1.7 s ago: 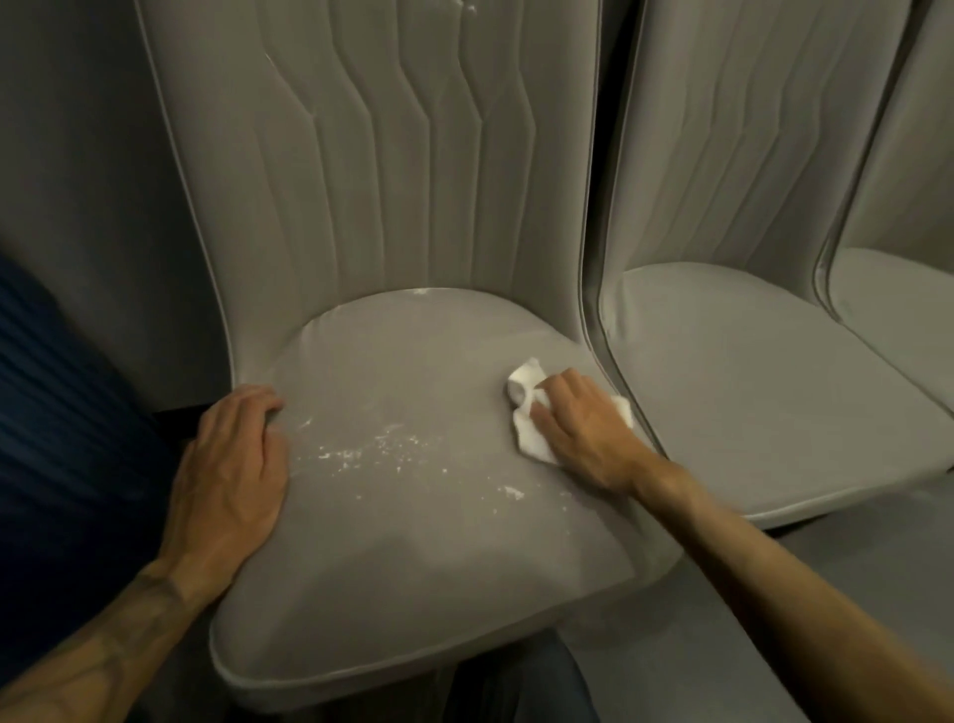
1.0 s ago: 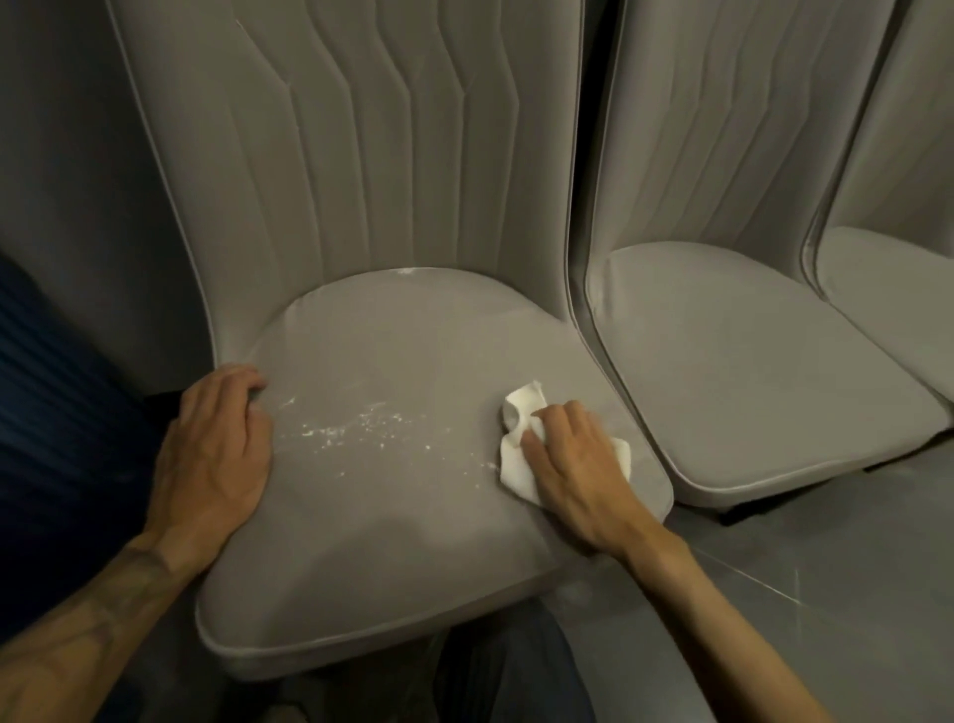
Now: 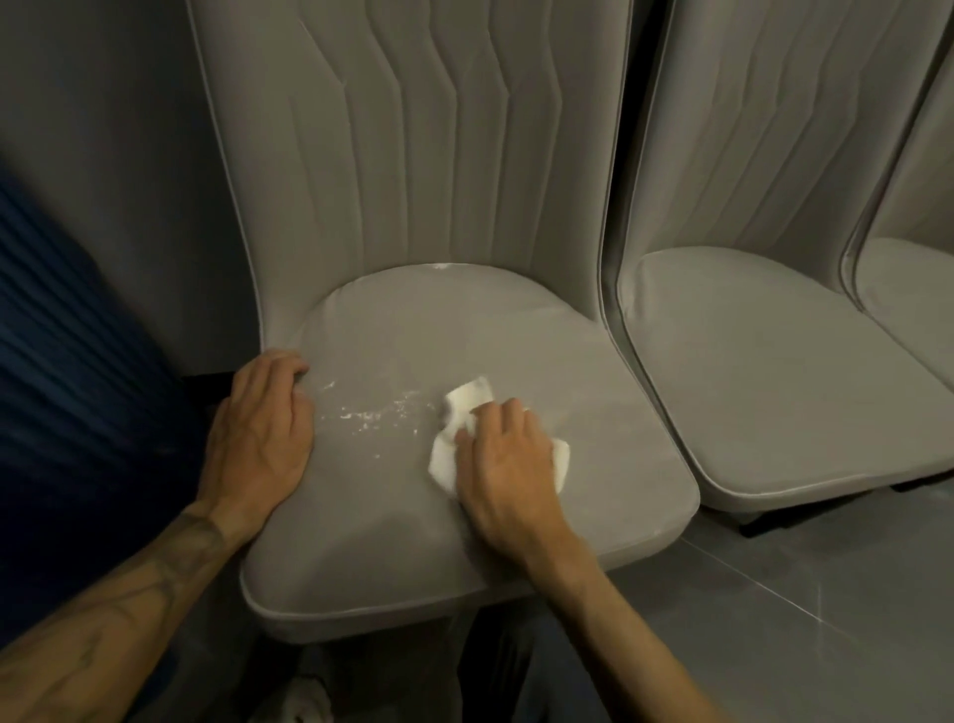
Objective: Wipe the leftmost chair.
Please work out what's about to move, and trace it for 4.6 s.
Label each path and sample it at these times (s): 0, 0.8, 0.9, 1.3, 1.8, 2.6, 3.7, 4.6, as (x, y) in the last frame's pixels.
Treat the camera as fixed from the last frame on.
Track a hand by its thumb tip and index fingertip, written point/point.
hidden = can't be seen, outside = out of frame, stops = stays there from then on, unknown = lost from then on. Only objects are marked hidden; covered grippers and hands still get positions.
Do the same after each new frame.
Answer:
white rag: (489, 444) (418, 395) (404, 422) (364, 404) (340, 366) (383, 449) (320, 547) (300, 494)
left hand: (296, 390)/(303, 376) (295, 396)/(298, 376) (293, 399)/(291, 375) (276, 423)/(268, 401) (264, 428)/(273, 412) (262, 429)/(263, 413) (310, 340)/(326, 315) (308, 340)/(325, 315)
right hand: (467, 425)/(476, 435) (392, 384)/(407, 384) (380, 414)/(398, 417) (342, 397)/(361, 397) (313, 362)/(334, 361) (356, 441)/(376, 439) (288, 536)/(306, 545) (267, 482)/(294, 483)

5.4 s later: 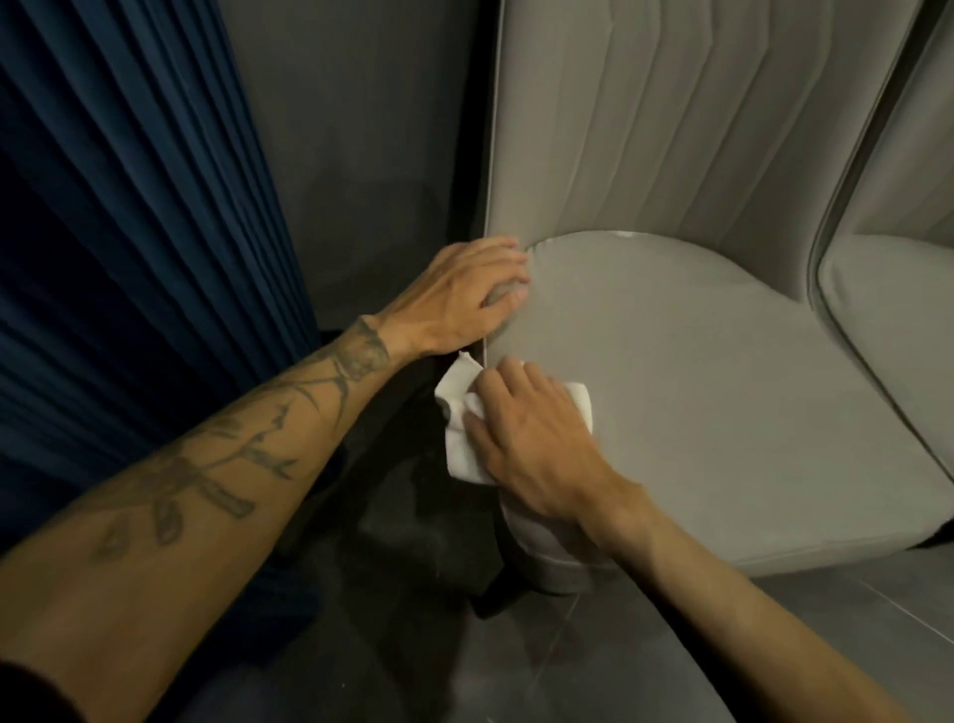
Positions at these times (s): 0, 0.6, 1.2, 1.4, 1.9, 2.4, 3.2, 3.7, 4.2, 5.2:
white rag: (499, 420) (498, 317) (506, 429) (502, 375) (508, 493) (639, 509) (738, 295) (687, 257) (623, 247) (607, 247)
left hand: (517, 293)/(525, 276) (529, 159)/(548, 107) (536, 161)/(551, 106) (532, 187)/(552, 127) (520, 324)/(512, 301) (538, 326)/(517, 308) (579, 356)/(536, 333) (569, 357)/(535, 336) (564, 355)/(536, 332) (559, 359)/(537, 335)
right hand: (467, 410)/(487, 408) (473, 301)/(487, 301) (473, 417)/(487, 412) (471, 356)/(488, 354) (463, 516)/(480, 489) (606, 492)/(618, 506) (739, 279)/(740, 280) (682, 241)/(685, 243) (608, 231)/(614, 232) (596, 233)/(601, 229)

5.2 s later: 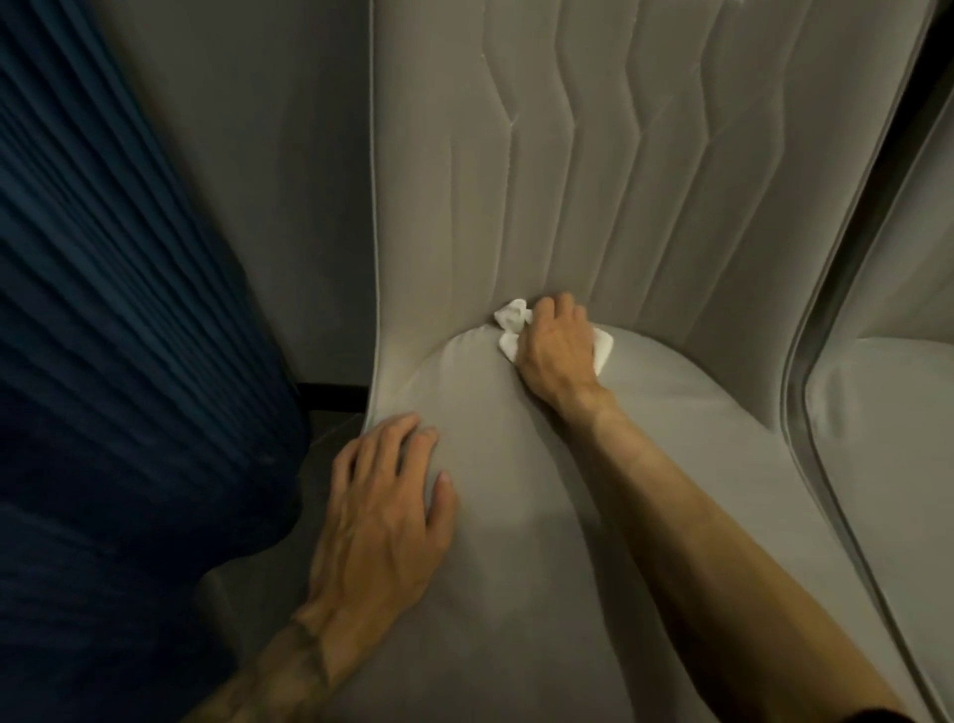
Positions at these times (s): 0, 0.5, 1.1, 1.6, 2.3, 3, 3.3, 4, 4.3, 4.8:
white rag: (547, 338) (462, 370) (547, 336) (465, 369) (424, 414) (453, 357) (561, 207) outside (713, 26) outside
left hand: (436, 476)/(426, 442) (435, 476)/(424, 440) (435, 478)/(427, 444) (439, 475)/(427, 438) (397, 480)/(381, 450) (403, 370)/(397, 324) (424, 199)/(390, 114) (445, 14)/outside stops
right hand: (532, 324)/(543, 317) (447, 364)/(448, 351) (524, 320)/(537, 316) (448, 364)/(445, 364) (400, 408)/(414, 393) (433, 337)/(442, 349) (545, 203)/(549, 196) outside (674, 22)/(693, 2) outside

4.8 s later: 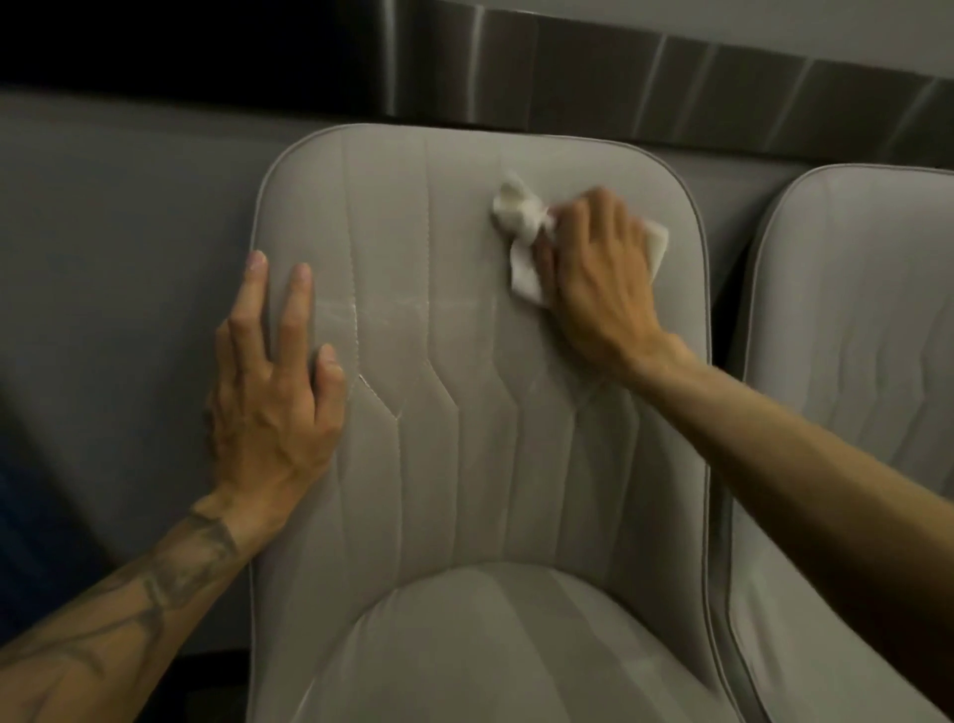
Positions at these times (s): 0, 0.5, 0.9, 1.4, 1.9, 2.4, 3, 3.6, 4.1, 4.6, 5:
white rag: (569, 247) (588, 201) (581, 250) (543, 340) (546, 336) (535, 377) (507, 459) (520, 386) (528, 409) (479, 499) (498, 402)
left hand: (319, 352)/(294, 270) (319, 353)/(294, 272) (318, 350)/(293, 270) (318, 351)/(294, 272) (320, 348)/(295, 270) (322, 348)/(296, 269) (318, 353)/(296, 273) (317, 361)/(287, 282) (297, 501)/(266, 430) stops
right hand: (540, 233)/(559, 231) (564, 181)/(579, 191) (558, 237)/(575, 234) (508, 335)/(529, 328) (514, 329)/(535, 324) (505, 372)/(519, 364) (481, 456)/(493, 447) (494, 379)/(509, 374) (509, 397)/(525, 390) (450, 493)/(459, 486) (473, 387)/(488, 384)

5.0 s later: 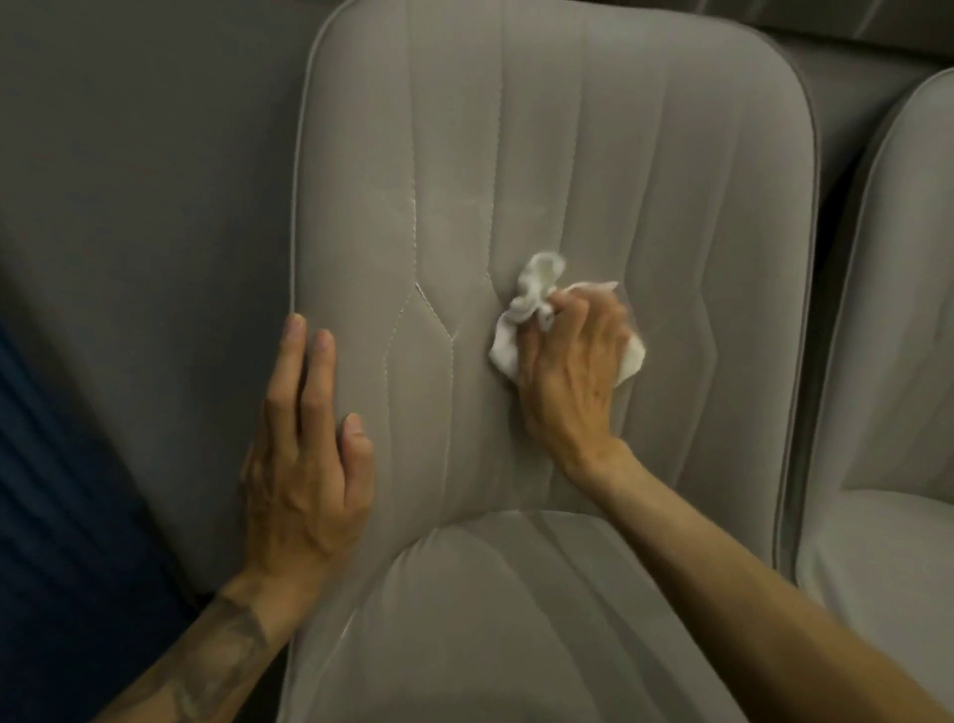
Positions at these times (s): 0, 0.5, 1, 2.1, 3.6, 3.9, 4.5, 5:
white rag: (560, 328) (485, 278) (508, 187) (433, 281) (477, 300) (429, 188) (344, 270) (323, 418)
left hand: (346, 417)/(318, 338) (345, 417)/(321, 338) (346, 417)/(322, 339) (346, 415)/(320, 335) (349, 418)/(321, 339) (348, 416)/(322, 339) (341, 478)/(316, 400) (318, 702)/(308, 604)
right hand: (533, 310)/(550, 308) (456, 271)/(471, 270) (472, 173)/(492, 177) (394, 281)/(410, 270) (447, 292)/(461, 284) (401, 179)/(419, 174) (304, 264)/(329, 267) (283, 413)/(309, 408)

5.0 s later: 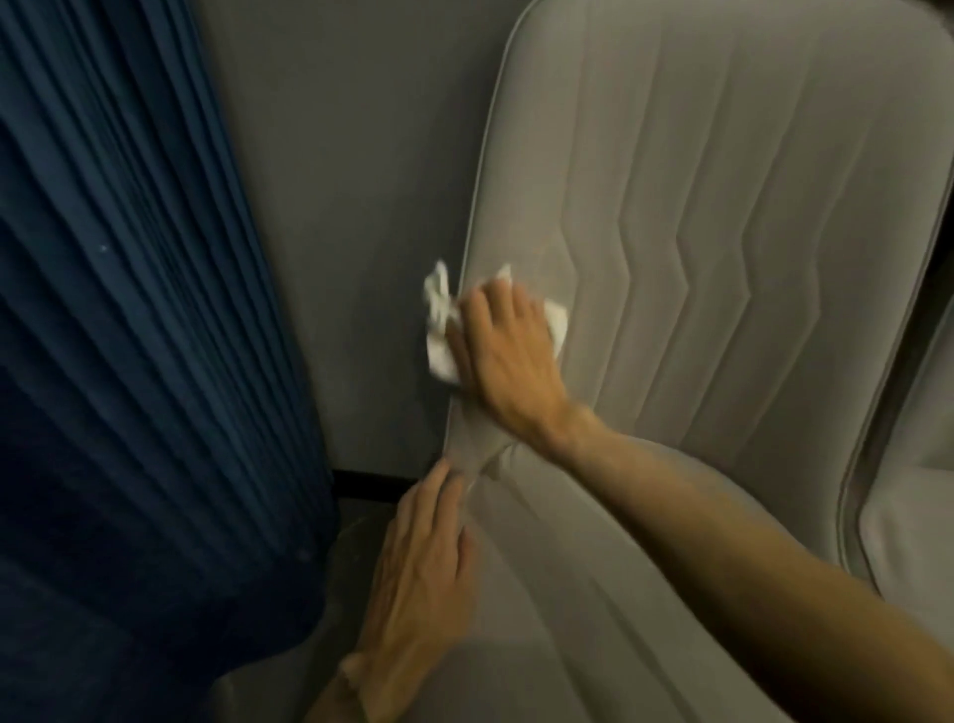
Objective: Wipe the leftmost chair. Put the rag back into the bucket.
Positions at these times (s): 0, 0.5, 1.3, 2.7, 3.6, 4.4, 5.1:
white rag: (486, 326) (492, 513) (526, 524) hidden hidden hidden hidden
left hand: (465, 519)/(459, 458) (453, 577)/(453, 524) (447, 632)/(428, 569) unknown
right hand: (462, 318)/(475, 318) (461, 513)/(479, 515) (502, 513)/(516, 509) unknown

